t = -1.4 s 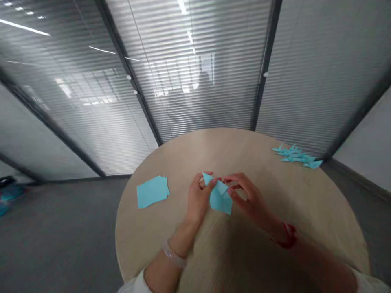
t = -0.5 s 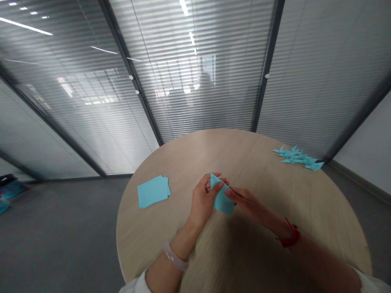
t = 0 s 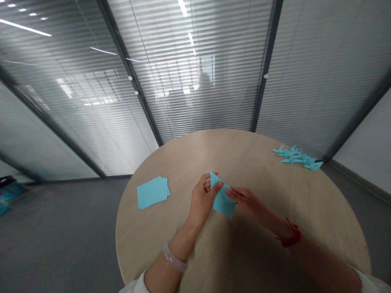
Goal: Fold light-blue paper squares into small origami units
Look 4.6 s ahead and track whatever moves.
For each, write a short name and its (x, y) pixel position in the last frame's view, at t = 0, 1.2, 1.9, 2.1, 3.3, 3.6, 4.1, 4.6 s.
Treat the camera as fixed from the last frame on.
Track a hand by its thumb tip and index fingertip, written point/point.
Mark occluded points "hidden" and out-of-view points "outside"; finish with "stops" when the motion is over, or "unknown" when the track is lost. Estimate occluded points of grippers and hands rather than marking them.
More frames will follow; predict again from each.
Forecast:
left hand: (224, 182)/(219, 175) (228, 191)/(225, 181) (227, 187)/(225, 180) (227, 187)/(225, 181) (226, 185)/(221, 186) (225, 183)/(219, 184) (225, 184)/(220, 181) (222, 182)/(219, 177)
right hand: (225, 190)/(224, 203) (221, 203)/(226, 215) (222, 200)/(229, 215) (222, 203)/(229, 218) (222, 198)/(230, 210) (222, 199)/(229, 208) (223, 196)/(230, 205) (224, 191)/(232, 202)

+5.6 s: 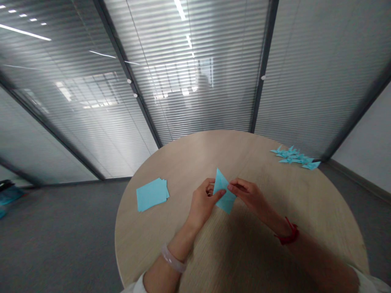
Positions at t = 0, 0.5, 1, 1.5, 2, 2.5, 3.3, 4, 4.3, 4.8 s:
light-blue paper being folded: (224, 193) (230, 201) (231, 204) (232, 205) (232, 206) (232, 202) stops
left hand: (226, 191)/(223, 185) (230, 200)/(229, 186) (231, 205)/(232, 183) (232, 205)/(231, 183) (232, 206)/(232, 183) (231, 203)/(230, 184) stops
right hand: (228, 187)/(228, 192) (229, 185)/(229, 186) (231, 183)/(233, 185) (233, 182)/(233, 186) (234, 182)/(233, 186) (233, 180)/(230, 183) (231, 183)/(232, 187) (231, 185)/(230, 186) stops

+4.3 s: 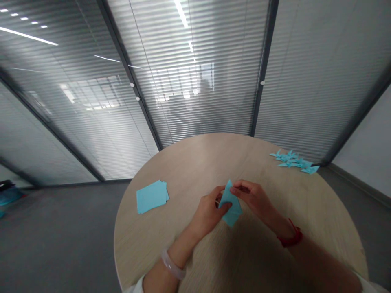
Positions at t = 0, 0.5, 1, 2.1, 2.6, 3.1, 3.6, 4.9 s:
light-blue paper being folded: (230, 204) (230, 204) (229, 203) (226, 199) (225, 197) (223, 202) (222, 201) (217, 198)
left hand: (230, 205)/(229, 188) (229, 205)/(229, 188) (228, 203)/(228, 186) (227, 198)/(224, 183) (225, 196)/(222, 182) (222, 192)/(222, 187) (221, 191)/(220, 183) (217, 188)/(216, 182)
right hand: (229, 189)/(230, 192) (229, 189)/(229, 192) (229, 190)/(227, 192) (228, 190)/(229, 194) (228, 190)/(229, 196) (225, 194)/(226, 199) (226, 195)/(227, 202) (222, 198)/(228, 208)

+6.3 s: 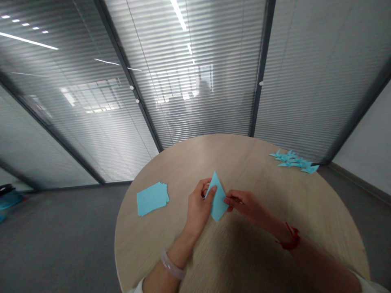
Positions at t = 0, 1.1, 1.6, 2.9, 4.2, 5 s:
right hand: (223, 199)/(228, 208) (223, 198)/(232, 211) (222, 197)/(228, 205) (224, 196)/(228, 210) (222, 212)/(225, 220) (225, 200)/(223, 205)

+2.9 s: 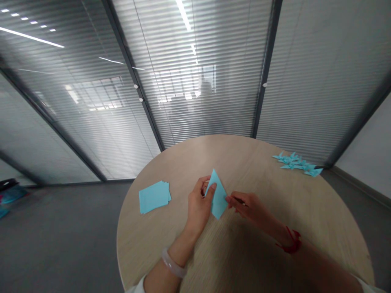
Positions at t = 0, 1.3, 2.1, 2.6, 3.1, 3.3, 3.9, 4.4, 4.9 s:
light-blue paper being folded: (218, 196) (219, 197) (219, 196) (218, 197) (219, 196) (219, 197) (223, 196) (229, 189) (224, 193)
left hand: (214, 184)/(213, 179) (216, 186)/(216, 181) (216, 185)/(216, 181) (216, 185)/(216, 180) (216, 186)/(216, 181) (216, 185)/(217, 181) (222, 187)/(222, 185) (227, 201)/(222, 177) (217, 192)/(221, 180)
right hand: (226, 196)/(230, 210) (223, 213)/(227, 220) (227, 201)/(224, 205) (227, 201)/(220, 195) (227, 200)/(220, 195) (229, 198)/(221, 194) (231, 195)/(231, 201) (238, 184)/(241, 197) (225, 201)/(228, 195)

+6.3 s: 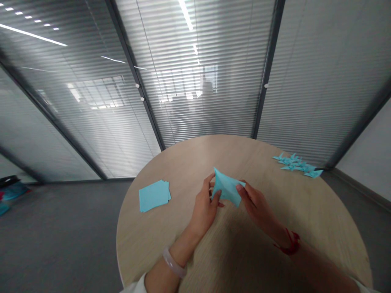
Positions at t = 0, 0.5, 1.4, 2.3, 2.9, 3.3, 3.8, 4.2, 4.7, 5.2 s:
light-blue paper being folded: (228, 188) (233, 191) (230, 193) (232, 195) (227, 197) (229, 195) (217, 185) stops
left hand: (221, 191)/(217, 175) (222, 195)/(218, 178) (221, 195)/(224, 183) (225, 199)/(230, 193) (225, 201)/(230, 200) (222, 193)/(223, 195) (216, 186)/(219, 182) (219, 188)/(223, 190) (217, 189)/(219, 189) (216, 187)/(217, 190)
right hand: (237, 186)/(233, 193) (241, 183)/(238, 187) (240, 187)/(235, 190) (234, 189)/(231, 188) (231, 194)/(225, 196) (235, 188)/(234, 181) (225, 202)/(221, 199) (229, 199)/(223, 204) (228, 200)/(221, 201) (224, 206)/(217, 207)

